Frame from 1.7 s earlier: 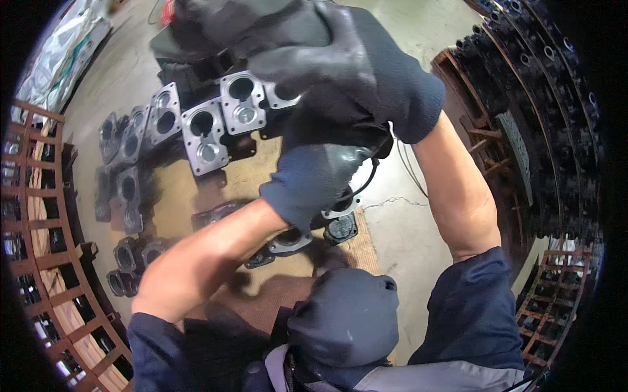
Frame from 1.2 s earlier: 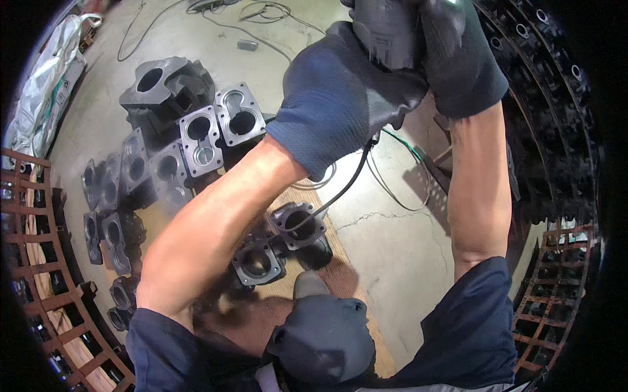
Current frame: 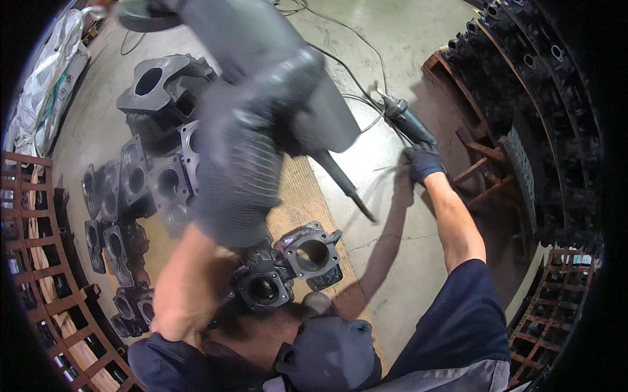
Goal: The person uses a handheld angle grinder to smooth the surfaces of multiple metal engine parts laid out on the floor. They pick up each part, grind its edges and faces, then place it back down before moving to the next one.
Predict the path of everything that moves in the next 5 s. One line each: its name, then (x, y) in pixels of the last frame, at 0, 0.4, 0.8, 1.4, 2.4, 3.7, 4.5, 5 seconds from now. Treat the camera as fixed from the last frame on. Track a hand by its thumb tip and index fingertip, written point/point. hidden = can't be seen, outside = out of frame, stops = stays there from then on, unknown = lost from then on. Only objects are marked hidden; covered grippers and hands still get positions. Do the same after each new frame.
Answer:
angle grinder with red wire cup brush: (257, 54) (332, 116) (332, 131) (337, 134) (337, 146) stops
flanged metal casting: (313, 257) (313, 257) (313, 257) (310, 258) (308, 224) (307, 236) stops
flanged metal casting: (263, 284) (263, 284) (263, 284) (263, 284) (263, 284) (263, 284) (276, 281) (272, 270)
flanged metal casting: (211, 288) (211, 288) (211, 288) (211, 288) (211, 288) (211, 288) (232, 281) (228, 267)
left hand: (266, 97)/(297, 77) (375, 165)/(360, 157) (353, 172)/(343, 167) (320, 283)/(328, 257) (310, 222)/(302, 202) (275, 221)/(273, 196) (221, 272)/(228, 261) (212, 267)/(221, 253)
right hand: (409, 161)/(407, 155) (400, 145)/(395, 135) (326, 153)/(334, 148) (341, 140)/(349, 132) (345, 220)/(330, 222) (332, 267)/(332, 254) (282, 303)/(300, 287) (280, 280)/(293, 270)

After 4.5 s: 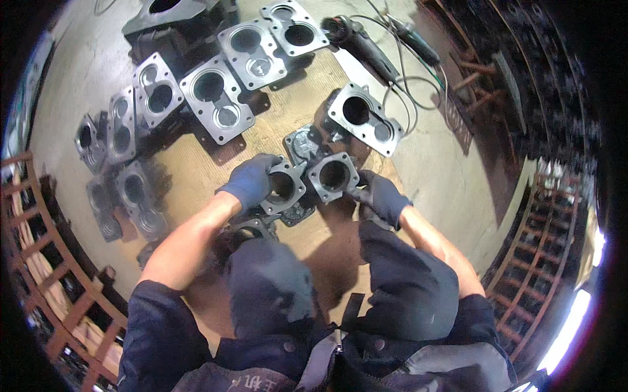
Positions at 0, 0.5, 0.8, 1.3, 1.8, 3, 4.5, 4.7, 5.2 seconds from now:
flanged metal casting: (332, 174) (320, 167) (348, 193) (358, 207) (400, 215) (367, 193) (375, 199) stops
flanged metal casting: (282, 188) (268, 180) (265, 177) (241, 170) (241, 170) (241, 170) (293, 182) (296, 176) (296, 172)
left hand: (273, 178)/(278, 165) (260, 176)/(266, 160) (268, 155)/(273, 129) (367, 235)/(377, 218) (403, 199)/(404, 189) (335, 180)/(327, 163) (291, 168)/(301, 132) (283, 144)/(285, 123) (277, 143)/(272, 126)
right hand: (348, 191)/(354, 177) (334, 174)/(339, 166) (366, 200)/(368, 194) (381, 211)/(382, 212) (414, 223)/(401, 208) (358, 202)/(354, 190) (302, 196)/(301, 191) (304, 196)/(307, 193) (319, 197)/(315, 188)

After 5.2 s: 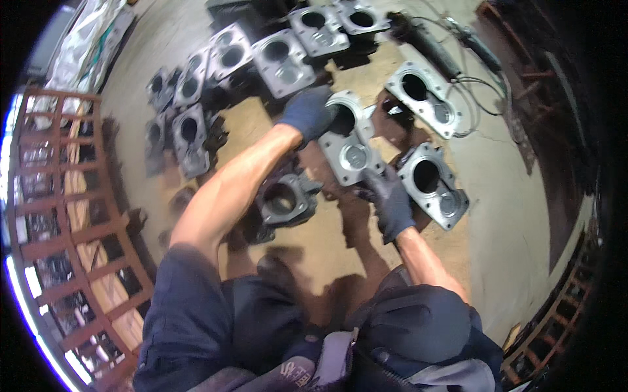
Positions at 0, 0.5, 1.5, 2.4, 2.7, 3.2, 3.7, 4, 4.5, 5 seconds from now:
flanged metal casting: (285, 200) (287, 194) (312, 227) (345, 248) stops
flanged metal casting: (233, 214) (233, 214) (233, 214) (233, 214) (233, 214) (241, 208) (250, 202) (273, 193) (276, 171) (271, 173)
left hand: (333, 110)/(330, 96) (285, 187)/(286, 178) (301, 242)/(302, 219) (324, 237)/(329, 235) (285, 214)/(272, 194) (269, 220)/(249, 201) (226, 195)/(235, 189) (253, 170)/(264, 162) (278, 190)/(291, 186) (215, 212)/(201, 210)
right hand: (368, 171)/(367, 165) (323, 213)/(328, 208) (329, 210)/(318, 217) (362, 264)/(362, 251) (404, 186)/(405, 188) (286, 137)/(296, 123) (260, 148)/(266, 170) (254, 151)/(282, 153) (257, 137)/(270, 130) (277, 59)/(285, 59)

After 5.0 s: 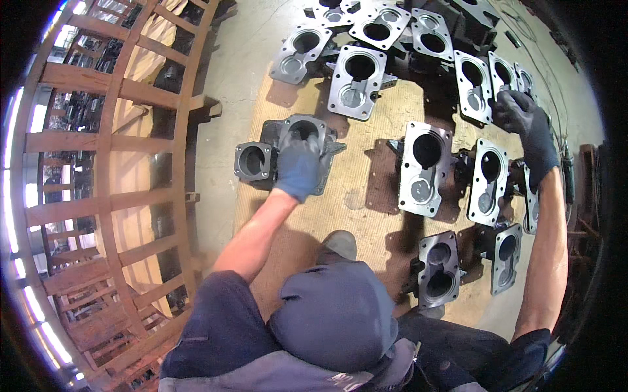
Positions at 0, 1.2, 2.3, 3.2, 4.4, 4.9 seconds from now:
flanged metal casting: (305, 142) (362, 222) (367, 271) (370, 227) (368, 258) (368, 258)
flanged metal casting: (256, 163) (256, 163) (256, 163) (256, 163) (311, 187) (347, 167)
left hand: (329, 158)/(314, 146) (376, 176)/(354, 164) (388, 240)/(369, 238) (352, 230)/(347, 204) (273, 184)/(280, 165) (324, 176)/(328, 169)
right hand: (503, 97)/(498, 97) (459, 168)/(454, 122) (383, 292)/(384, 275) (382, 231)/(392, 217) (360, 150)/(362, 162) (348, 153)/(362, 168)

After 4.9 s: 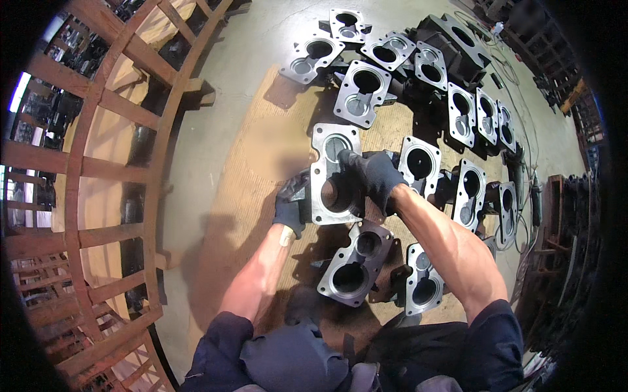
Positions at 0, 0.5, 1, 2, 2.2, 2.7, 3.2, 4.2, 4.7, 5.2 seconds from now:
angle grinder with red wire cup brush: (514, 171) (514, 171) (514, 171) (505, 167) (503, 168) (532, 210) (565, 220) (547, 235) (532, 248) (528, 247)
flanged metal casting: (335, 173) (328, 177) (316, 177) (326, 176) (326, 181) (311, 182) (323, 182) (352, 183) stops
left hand: (306, 182)/(310, 177) (309, 181)/(300, 169) (304, 181)/(291, 178) (327, 213)/(314, 198) (335, 216)/(322, 198) (318, 214)/(304, 203) (449, 204)/(448, 188) (536, 287)/(534, 273) (534, 292)/(534, 282) (530, 292)/(528, 280)
right hand: (343, 157)/(351, 175) (355, 167)/(358, 176) (531, 123)/(527, 122) (506, 185)/(513, 185) (503, 187)/(504, 187) (535, 238)/(542, 233) (555, 246)/(561, 239) (561, 248)/(548, 237) (536, 261)/(535, 249) (534, 258)/(534, 252)

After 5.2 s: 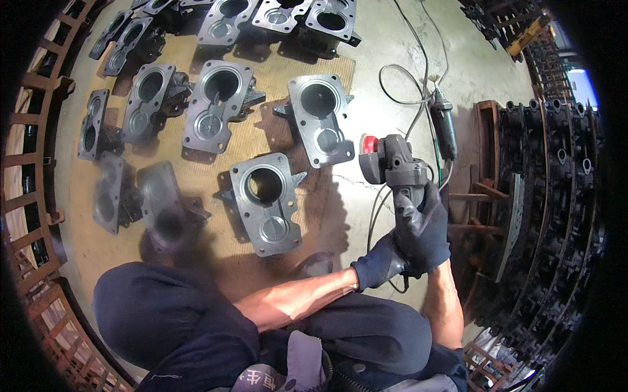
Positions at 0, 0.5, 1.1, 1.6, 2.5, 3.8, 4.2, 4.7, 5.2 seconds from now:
angle grinder with red wire cup brush: (404, 181) (401, 184) (384, 188) (375, 190) (384, 171) (381, 116) (367, 103) (350, 103) (354, 99)
left hand: (419, 258)/(422, 236) (420, 264)/(421, 259) (418, 256)/(419, 235) (416, 255)/(416, 233) (412, 248)/(413, 228) (413, 193)/(414, 185) (412, 172)/(411, 165) (406, 167)/(403, 156) (397, 172)/(396, 155)
right hand: (400, 197)/(410, 188) (395, 212)/(396, 198) (378, 214)/(385, 193) (372, 216)/(379, 196) (377, 200)/(383, 184) (376, 146)/(380, 135) (365, 133)/(371, 119) (349, 130)/(357, 114) (345, 132)/(351, 115)

